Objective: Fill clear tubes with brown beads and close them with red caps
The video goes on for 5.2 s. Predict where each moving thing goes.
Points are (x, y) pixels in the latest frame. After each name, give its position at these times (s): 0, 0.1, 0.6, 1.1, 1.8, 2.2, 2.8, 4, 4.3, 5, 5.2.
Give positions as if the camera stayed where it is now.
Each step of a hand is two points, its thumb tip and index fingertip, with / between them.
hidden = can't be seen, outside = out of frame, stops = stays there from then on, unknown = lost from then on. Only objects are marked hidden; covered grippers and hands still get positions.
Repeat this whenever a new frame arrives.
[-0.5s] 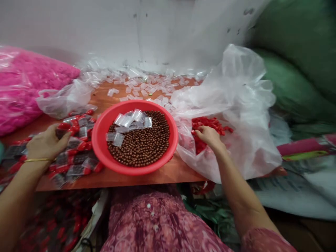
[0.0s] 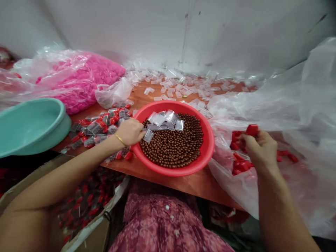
clear plastic tube: (149, 136) (150, 136) (160, 140) (178, 139) (177, 129) (179, 134) (176, 134) (181, 141) (121, 114) hidden hidden
red cap: hidden (236, 125) (202, 122) (202, 122) (194, 123) (188, 128) (180, 130) (187, 140) (126, 111) hidden hidden
red cap: hidden hidden hidden hidden hidden hidden hidden hidden hidden (247, 127) (219, 116)
left hand: (145, 131)/(138, 130) (151, 137)/(143, 134) (159, 142)/(157, 142) (180, 144)/(180, 145) (185, 135)/(181, 133) (186, 143)/(184, 137) (179, 140)/(177, 139) (182, 144)/(182, 140) (127, 117)/(121, 114) (149, 120)/(149, 119) (155, 122)/(150, 119)

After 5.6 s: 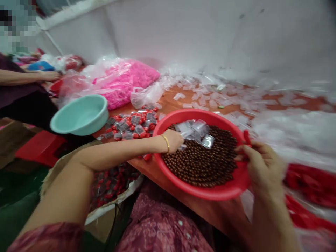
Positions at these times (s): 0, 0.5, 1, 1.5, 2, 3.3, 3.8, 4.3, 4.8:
clear plastic tube: (182, 146) (208, 153) (207, 140) (205, 139) (203, 137) (201, 134) (198, 133) (200, 136) (211, 143)
red cap: (247, 139) (248, 145) (243, 142) (237, 138) (230, 142) (224, 124) (212, 128) (226, 135) (221, 138)
left hand: (179, 144)/(179, 145) (203, 160)/(205, 159) (207, 147)/(209, 144) (209, 149)/(208, 142) (210, 145)/(207, 141) (203, 145)/(206, 140) (204, 145)/(206, 142) (207, 148)/(206, 142) (216, 156)/(215, 151)

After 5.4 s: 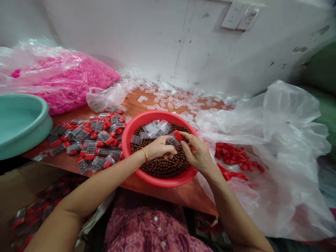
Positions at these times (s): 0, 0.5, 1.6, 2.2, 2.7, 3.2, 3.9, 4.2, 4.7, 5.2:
clear plastic tube: (173, 142) (171, 144) (176, 156) (171, 152) hidden hidden hidden hidden hidden hidden
red cap: (178, 136) (176, 141) (181, 156) (176, 152) hidden hidden hidden hidden hidden hidden
clear plastic tube: hidden (137, 139) (137, 139) (137, 139) (137, 139) (136, 139) (152, 140) (159, 140) (172, 140) (171, 147)
red cap: hidden hidden hidden hidden hidden (235, 146) (194, 134) (193, 134) (190, 135) (182, 145)
left hand: (177, 152)/(176, 149) (174, 153)/(174, 149) (178, 164)/(173, 162) (174, 157)/(170, 154) unknown
right hand: (182, 142)/(176, 133) (181, 148)/(173, 136) (181, 136)/(177, 149) (183, 125)/(167, 126) (226, 164)/(224, 162) (228, 147)/(229, 149) (193, 135)/(190, 136) (193, 136)/(189, 135) (189, 137)/(187, 136) (176, 151)/(178, 147)

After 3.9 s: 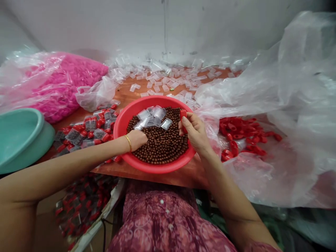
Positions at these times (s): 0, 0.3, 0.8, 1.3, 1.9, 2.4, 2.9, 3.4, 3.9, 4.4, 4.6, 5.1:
clear plastic tube: (145, 129) (152, 128) (165, 126) (165, 134) (167, 132) (163, 133) (169, 142) (167, 139) hidden hidden hidden hidden
red cap: (183, 115) (183, 115) (179, 117) (172, 130) (168, 125) (164, 129) (171, 141) (172, 138) hidden hidden hidden hidden
clear plastic tube: hidden hidden hidden hidden hidden hidden hidden hidden hidden (140, 127) (142, 131) (150, 144)
red cap: hidden hidden hidden hidden hidden hidden hidden hidden hidden (221, 123) (181, 125) (180, 127)
left hand: (142, 140)/(141, 144) (156, 146)/(158, 146) (168, 136)/(167, 129) (168, 145)/(168, 138) (171, 141)/(169, 136) (169, 140)/(166, 137) (170, 149)/(164, 149) (172, 142)/(168, 140) unknown
right hand: (182, 117)/(180, 118) (181, 117)/(180, 118) (178, 119)/(177, 119) (166, 138)/(168, 133) (171, 126)/(166, 124) (166, 138)/(160, 131) (175, 111)/(156, 118) (184, 109)/(158, 108) (231, 148)/(237, 155) (209, 123)/(213, 120) (176, 128)/(176, 128) (174, 130)/(175, 133)

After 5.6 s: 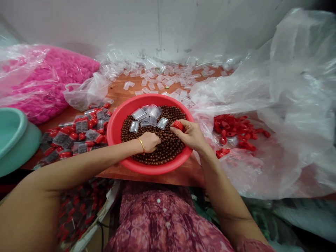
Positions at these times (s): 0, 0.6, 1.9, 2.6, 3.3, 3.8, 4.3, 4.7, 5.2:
clear plastic tube: (151, 139) (161, 130) (159, 131) (166, 141) hidden hidden hidden hidden hidden
red cap: (178, 126) (180, 123) (164, 126) (169, 140) hidden hidden hidden hidden hidden
clear plastic tube: (134, 127) (134, 127) (134, 127) (134, 127) (134, 127) (134, 128) (141, 127) (150, 127) (163, 128)
left hand: (155, 147)/(155, 148) (166, 140)/(166, 132) (161, 139)/(161, 136) (163, 148)/(163, 145) unknown
right hand: (171, 129)/(172, 130) (179, 123)/(175, 125) (165, 131)/(159, 121) (170, 115)/(155, 110) (220, 125)/(213, 122) (221, 135)/(219, 135) (224, 142)/(219, 136) (221, 140)/(220, 139) (224, 140)/(222, 138)

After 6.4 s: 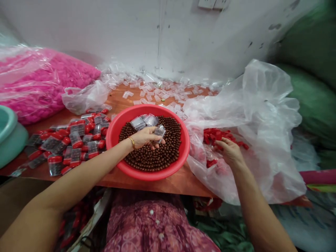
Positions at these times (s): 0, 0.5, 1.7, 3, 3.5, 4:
clear plastic tube: (159, 132) (162, 136) (166, 147) hidden hidden hidden
red cap: (218, 146) (172, 126) (171, 146) hidden hidden hidden
left hand: (166, 139)/(163, 136) (168, 145)/(164, 140) (168, 155)/(164, 151) unknown
right hand: (213, 140)/(216, 140) (171, 133)/(166, 132) (175, 123)/(163, 128) (205, 151)/(203, 150) (219, 152)/(219, 148) (208, 155)/(207, 154)

